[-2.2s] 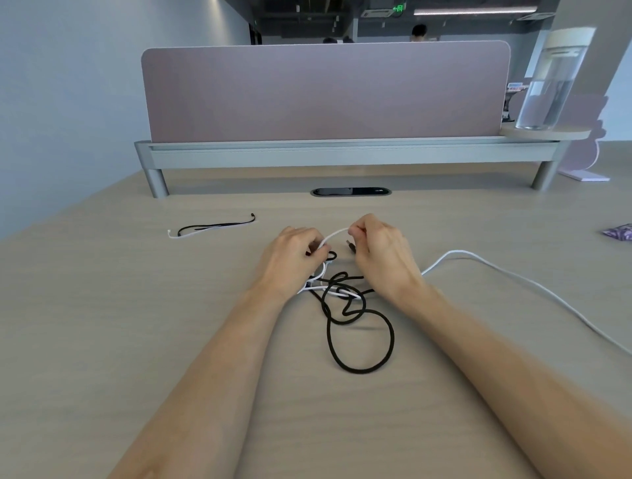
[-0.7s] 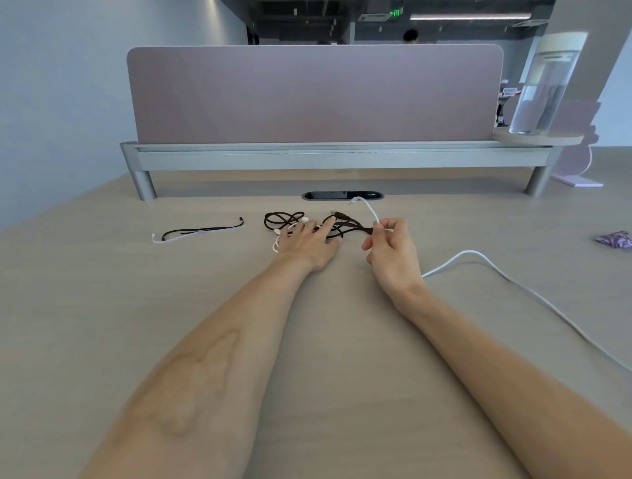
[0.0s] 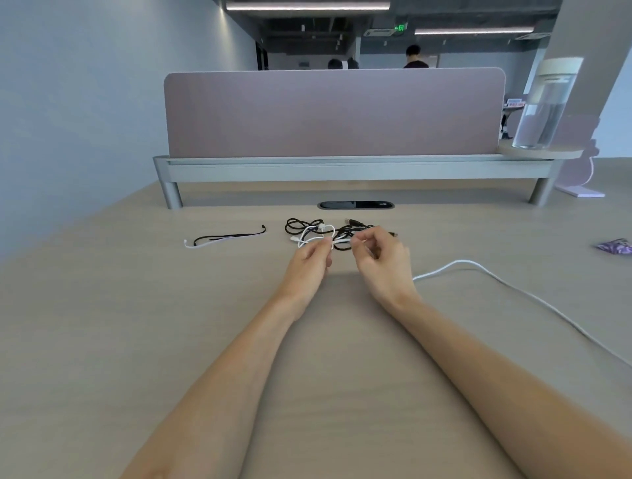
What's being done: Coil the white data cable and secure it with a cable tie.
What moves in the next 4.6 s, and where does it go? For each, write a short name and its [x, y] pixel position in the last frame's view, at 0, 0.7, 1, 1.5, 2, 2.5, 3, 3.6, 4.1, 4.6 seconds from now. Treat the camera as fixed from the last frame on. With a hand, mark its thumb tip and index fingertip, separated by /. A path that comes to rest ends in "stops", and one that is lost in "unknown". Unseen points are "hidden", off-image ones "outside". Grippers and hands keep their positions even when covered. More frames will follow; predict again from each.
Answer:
long white data cable: [462, 262] [424, 274] [410, 279] [404, 279] [405, 280] [405, 280] [312, 289] [323, 260] [316, 263] [311, 256]
left hand: [329, 237]/[328, 258] [304, 226]/[335, 231] [288, 220]/[309, 222] [285, 221]/[302, 227] [281, 229]/[296, 237] [279, 226]/[299, 241] [285, 230]/[296, 251] [314, 231]/[322, 259] [318, 226]/[331, 258] [301, 228]/[331, 242]
right hand: [356, 240]/[353, 243] [331, 260]/[330, 261] [330, 270]/[325, 275] [324, 278]/[318, 283] [316, 265]/[336, 271] [326, 277]/[338, 283] [326, 285]/[333, 287] [334, 243]/[345, 252] [332, 253]/[326, 248] [317, 261]/[318, 252]

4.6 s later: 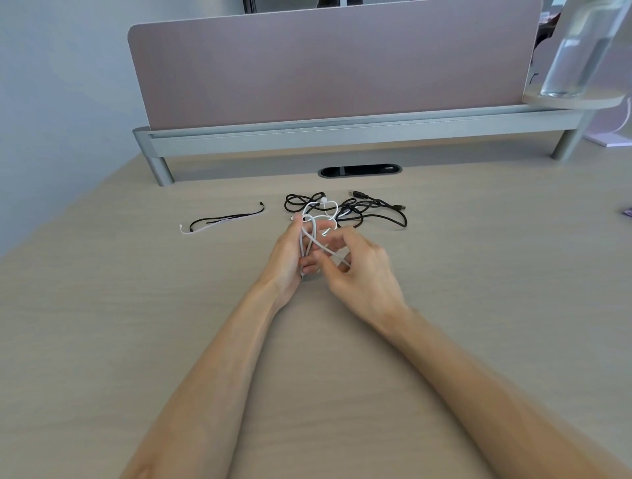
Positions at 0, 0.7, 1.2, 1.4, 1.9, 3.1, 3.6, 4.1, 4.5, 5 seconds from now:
long white data cable: [312, 247] [292, 248] [317, 260] [326, 260] [330, 258] [312, 245] [302, 241] [295, 242] [310, 250] [327, 256]
left hand: [300, 215]/[334, 228] [271, 212]/[290, 227] [312, 221]/[322, 240] [322, 228]/[334, 251] [336, 236]/[337, 264] [311, 215]/[332, 230] [291, 214]/[315, 222] [281, 214]/[296, 219] [306, 222]/[323, 240] [333, 232]/[340, 257]
right hand: [319, 255]/[320, 246] [312, 273]/[299, 267] [333, 272]/[341, 277] [350, 269]/[360, 275] [369, 234]/[387, 242] [332, 250]/[324, 256] [315, 264]/[305, 258] [305, 271]/[316, 277] [346, 253]/[346, 257] [369, 223]/[374, 228]

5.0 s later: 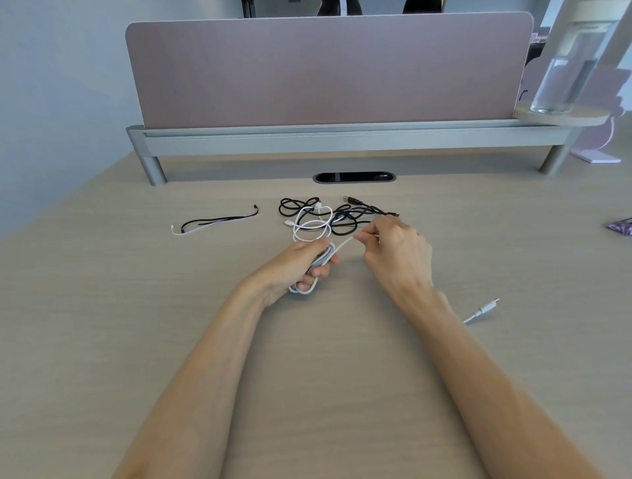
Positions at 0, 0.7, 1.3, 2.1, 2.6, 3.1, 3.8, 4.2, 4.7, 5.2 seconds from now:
long white data cable: [321, 261] [303, 251] [304, 250] [281, 246] [293, 255] [306, 257] [295, 250] [291, 242] [299, 240] [301, 238]
left hand: [327, 237]/[334, 262] [303, 217]/[316, 230] [300, 219]/[325, 226] [268, 211]/[292, 221] [297, 223]/[311, 243] [316, 229]/[319, 253] [293, 215]/[312, 234] [279, 212]/[302, 225] [283, 206]/[308, 227] [284, 209]/[308, 221]
right hand: [364, 229]/[368, 234] [328, 250]/[311, 237] [314, 258]/[299, 243] [309, 277]/[309, 271] [335, 251]/[351, 261] [353, 226]/[364, 244] [302, 258]/[302, 247] [305, 268]/[308, 264] [307, 260]/[316, 257] [312, 259]/[315, 250]

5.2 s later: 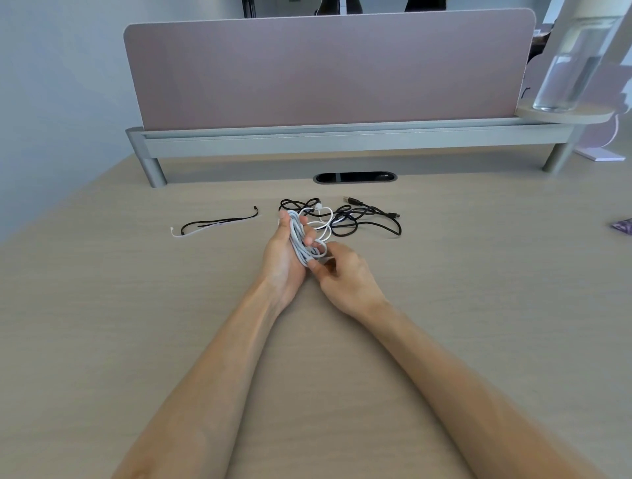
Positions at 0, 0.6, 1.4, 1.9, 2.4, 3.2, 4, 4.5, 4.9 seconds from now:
long white data cable: [301, 240] [314, 235] [321, 239] [306, 236] [300, 227] [298, 226] [306, 229] [324, 267] [316, 280]
black cable tie: [220, 219] [220, 219] [220, 219] [220, 219] [216, 221] [226, 209] [234, 206] [299, 281] [327, 293]
left hand: [283, 211]/[308, 223] [294, 215]/[303, 217] [301, 225]/[308, 236] [286, 221]/[295, 232] [246, 221]/[245, 215] [248, 210]/[256, 205] [233, 209]/[239, 195] [291, 242]/[294, 236] [312, 250]/[308, 256]
right hand: [311, 260]/[315, 252] [329, 235]/[325, 235] [345, 230]/[341, 249] [319, 225]/[320, 242] [321, 208]/[315, 228] [319, 209]/[315, 223] [326, 216]/[319, 227] [343, 243]/[335, 259] [333, 250]/[323, 266]

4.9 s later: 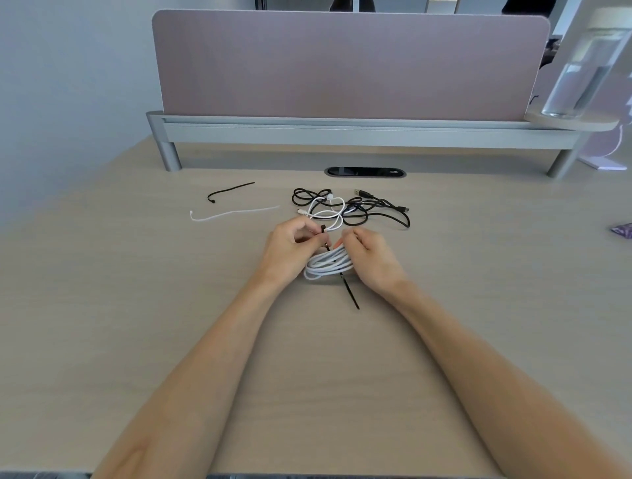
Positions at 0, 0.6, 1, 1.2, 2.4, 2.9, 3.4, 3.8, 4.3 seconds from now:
long white data cable: [329, 263] [330, 268] [336, 269] [336, 269] [338, 252] stops
black cable tie: [341, 274] [345, 286] [346, 289] [346, 289] [345, 277] [341, 264] [340, 260] stops
left hand: [326, 235]/[322, 239] [338, 265]/[337, 256] [340, 272]/[338, 264] [344, 277]/[338, 263] [333, 255]/[334, 251] stops
right hand: [346, 235]/[336, 250] [346, 236]/[353, 249] [346, 241]/[353, 252] [347, 240]/[351, 253] [351, 297]/[336, 286] [345, 271]/[351, 281] [342, 258]/[344, 264] stops

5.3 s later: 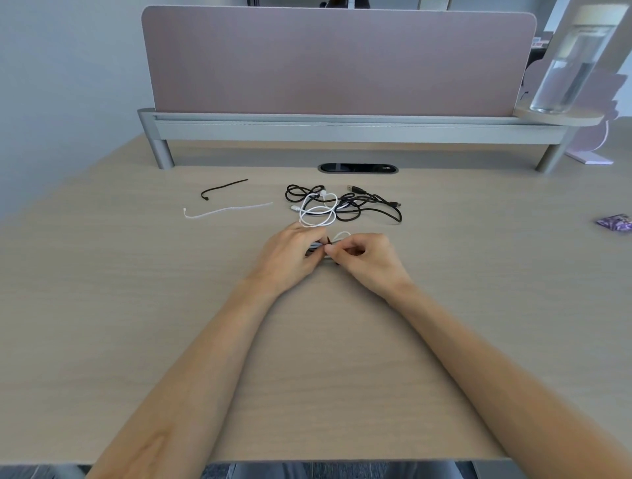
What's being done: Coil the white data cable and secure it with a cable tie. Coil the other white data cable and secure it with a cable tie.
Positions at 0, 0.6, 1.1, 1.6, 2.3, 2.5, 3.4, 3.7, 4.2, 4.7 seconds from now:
long white data cable: [324, 248] [325, 251] [331, 253] [328, 249] [320, 243] [307, 222] [299, 180] [298, 188] stops
short white data cable: [317, 208] [317, 208] [317, 208] [317, 208] [317, 208] [317, 208] [345, 220] [334, 225] [341, 230] [337, 234]
black data cable: [348, 203] [348, 203] [348, 203] [348, 203] [348, 203] [348, 203] [384, 206] [374, 207] [361, 213] [361, 213]
black cable tie: [329, 244] [331, 247] [335, 240] [335, 239] [328, 223] [306, 199] [294, 168] stops
left hand: [325, 249]/[324, 246] [327, 249]/[324, 247] [329, 249]/[320, 256] [337, 245]/[329, 249] [313, 250]/[315, 246] [300, 227]/[302, 229] [299, 183]/[288, 187] [315, 210]/[320, 207] [331, 243]/[328, 246] [321, 209]/[333, 224]
right hand: [329, 247]/[330, 253] [330, 235]/[326, 239] [342, 222]/[338, 227] [346, 219]/[341, 223] [358, 217]/[351, 208] [343, 208]/[339, 202] [357, 223]/[354, 203] [346, 226]/[342, 205] [363, 228]/[350, 226] [359, 217]/[352, 212]

